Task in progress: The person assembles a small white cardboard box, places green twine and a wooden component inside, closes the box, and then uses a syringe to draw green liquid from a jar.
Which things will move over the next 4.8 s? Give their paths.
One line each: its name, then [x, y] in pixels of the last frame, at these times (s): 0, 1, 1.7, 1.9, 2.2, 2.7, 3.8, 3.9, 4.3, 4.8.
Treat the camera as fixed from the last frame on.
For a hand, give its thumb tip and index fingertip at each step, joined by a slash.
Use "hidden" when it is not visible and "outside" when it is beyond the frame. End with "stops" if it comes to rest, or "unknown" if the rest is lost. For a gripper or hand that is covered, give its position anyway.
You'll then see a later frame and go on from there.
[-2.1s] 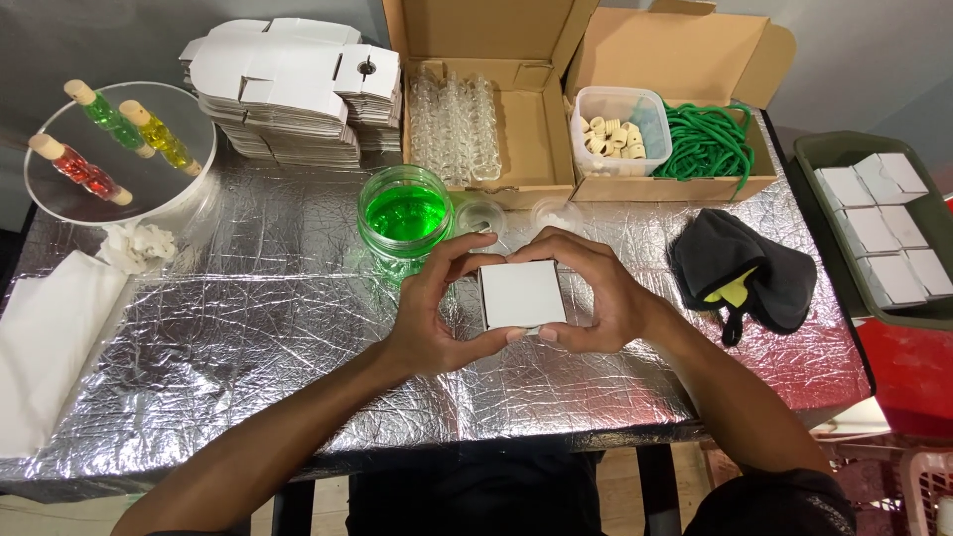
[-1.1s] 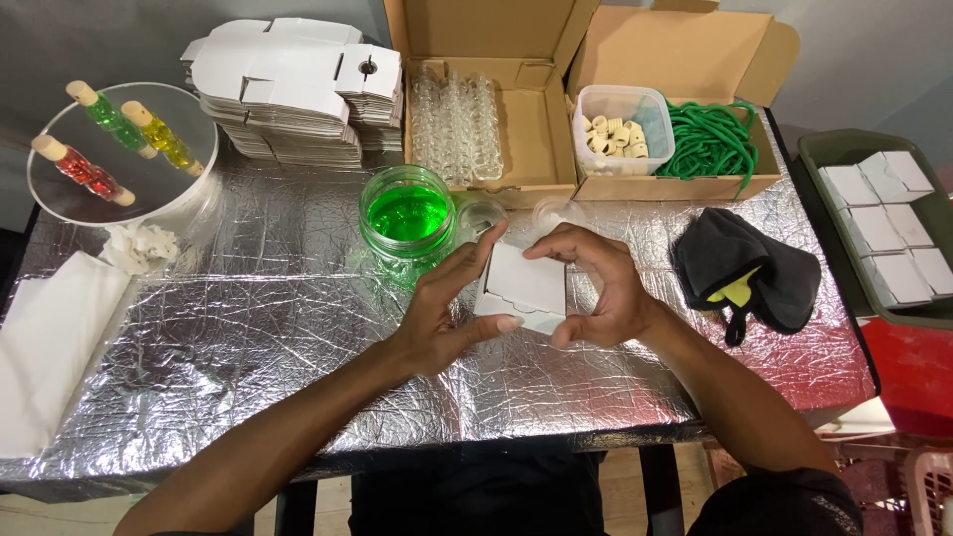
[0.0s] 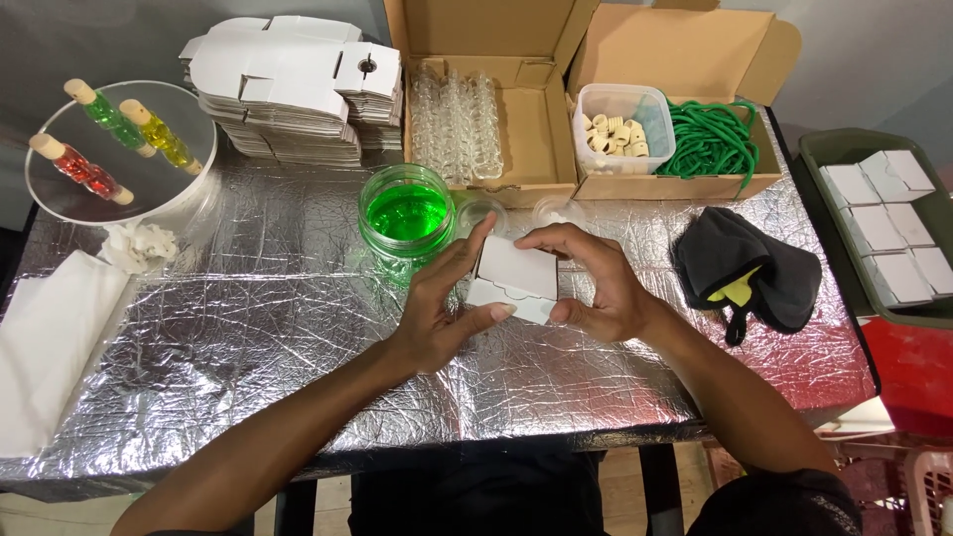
left hand: [505, 309]/[493, 216] [493, 297]/[501, 224] [520, 319]/[508, 229] [513, 311]/[497, 219] [512, 320]/[503, 240] [491, 305]/[483, 228] [511, 313]/[500, 232] stops
right hand: [557, 320]/[527, 244] [532, 332]/[520, 250] [531, 325]/[521, 241] [522, 318]/[519, 237] [522, 326]/[517, 238] [528, 325]/[519, 235] [526, 322]/[518, 251] [524, 323]/[516, 249] stops

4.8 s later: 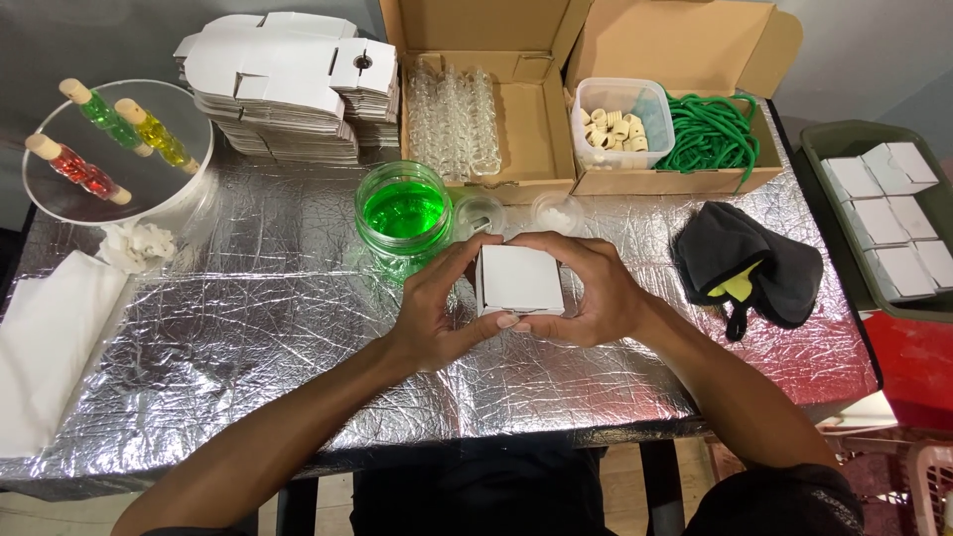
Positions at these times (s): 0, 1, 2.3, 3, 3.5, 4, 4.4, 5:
small white cardboard box: [520, 281] [521, 281] [520, 283] [523, 284] [524, 289] [526, 285] [545, 287] [632, 260]
left hand: [509, 318]/[497, 236] [507, 317]/[494, 237] [509, 320]/[496, 240] [515, 323]/[497, 238] [514, 329]/[497, 245] [517, 329]/[499, 253] [526, 336]/[517, 245] [525, 360]/[547, 325]
right hand: [521, 327]/[514, 246] [519, 324]/[510, 243] [523, 324]/[513, 245] [524, 332]/[515, 240] [525, 332]/[519, 252] [532, 326]/[523, 252] [542, 321]/[528, 254] [632, 304]/[633, 225]

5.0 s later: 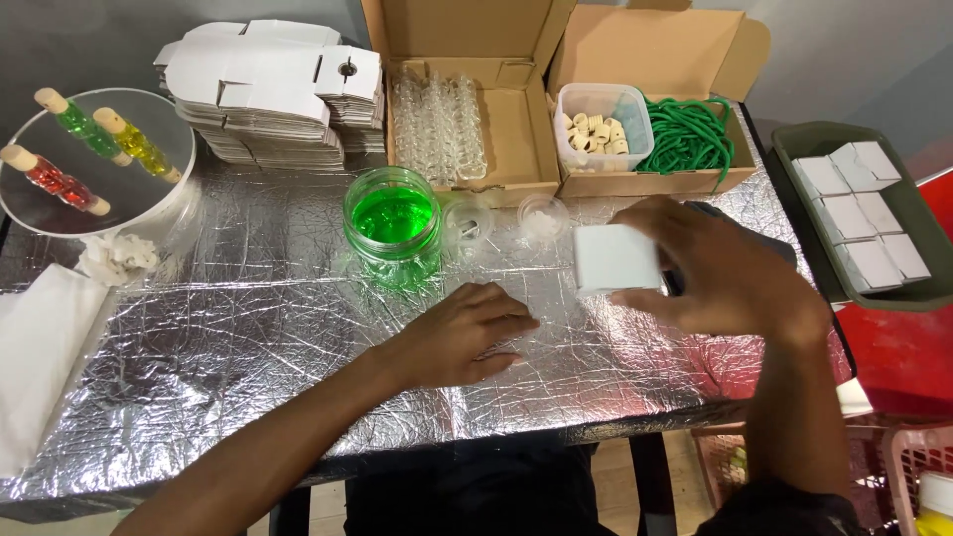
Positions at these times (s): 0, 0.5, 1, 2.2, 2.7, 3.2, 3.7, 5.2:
small white cardboard box: [616, 259] [871, 205] [903, 210] [892, 208] stops
left hand: [516, 360]/[536, 325] [523, 357]/[538, 325] [534, 355]/[550, 329] [527, 355]/[543, 328] [517, 355]/[527, 336] [514, 363]/[505, 356] [513, 354]/[516, 348] [507, 344]/[516, 344]
right hand: [618, 302]/[617, 226] [842, 238]/[873, 193] [873, 217]/[921, 218] [904, 164]/outside [628, 187]/[622, 184] [473, 250]/[451, 221] [446, 256]/[453, 220] [499, 179]/[477, 162]

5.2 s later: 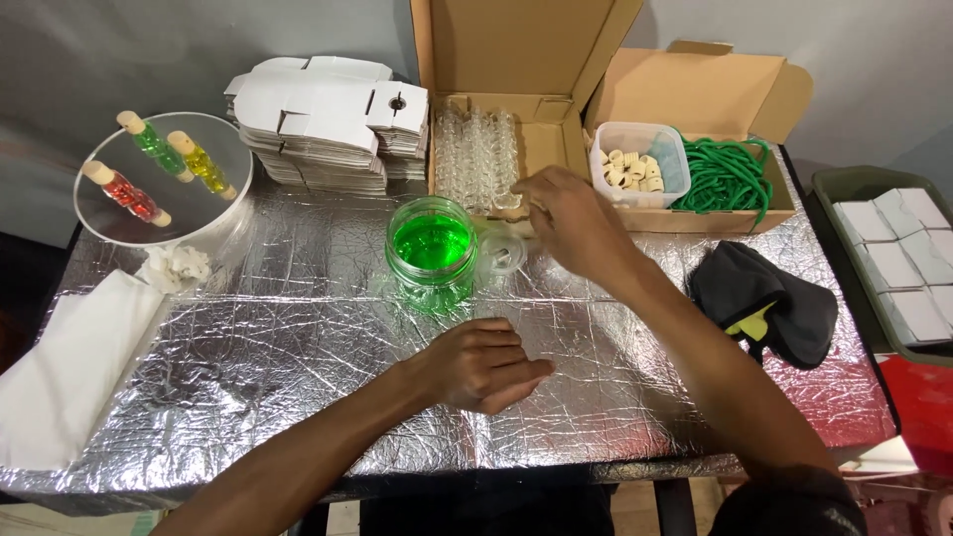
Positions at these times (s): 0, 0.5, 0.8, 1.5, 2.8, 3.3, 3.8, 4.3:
small clear glass bottle: hidden [506, 190] [520, 185] [525, 297] [521, 305] stops
clear plastic syringe: [502, 256] [502, 256] [502, 256] [502, 256] [506, 234] [611, 190] [581, 232] [574, 231]
left hand: [539, 372]/[548, 373] [535, 368]/[542, 369] [540, 380]/[547, 383] [540, 386]/[552, 385] [535, 382]/[550, 381] [568, 286]/[567, 248] [580, 246]/[572, 190] [578, 258]/[577, 190]
right hand: [537, 209]/[516, 193] [509, 193]/[506, 188] [527, 181]/[514, 166] [525, 294]/[515, 292] [506, 252]/[501, 245] [617, 180]/[606, 174] [589, 211]/[581, 210] [580, 216]/[581, 208]

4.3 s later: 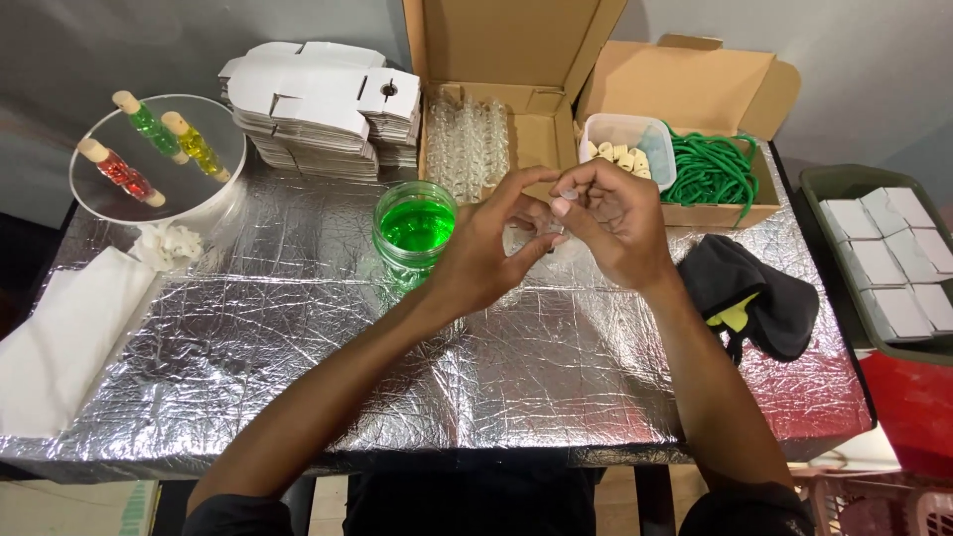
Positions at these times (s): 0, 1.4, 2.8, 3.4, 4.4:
clear plastic syringe: [557, 217] [401, 189] stops
left hand: [555, 240]/[555, 173] [411, 203]/[391, 148] [409, 191]/[389, 144] [409, 193]/[400, 169] [404, 191]/[399, 170]
right hand: [558, 199]/[559, 191] [399, 186]/[401, 185] [397, 186]/[396, 180] stops

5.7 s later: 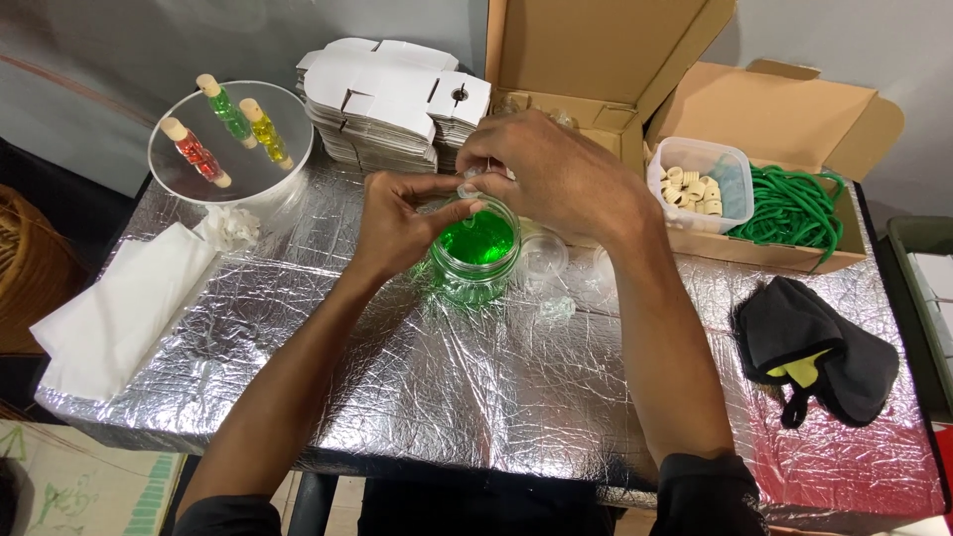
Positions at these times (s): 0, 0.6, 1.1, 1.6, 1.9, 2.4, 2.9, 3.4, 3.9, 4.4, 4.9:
right hand: [475, 185]/[476, 185] [477, 180]/[475, 182] [474, 176]/[476, 179] [473, 174]/[469, 171] [473, 172]/[472, 168] [475, 164]/[469, 160] [474, 161]/[467, 153] [476, 159]/[465, 150] [483, 153]/[470, 158] [490, 148]/[478, 158] [502, 145]/[487, 156]

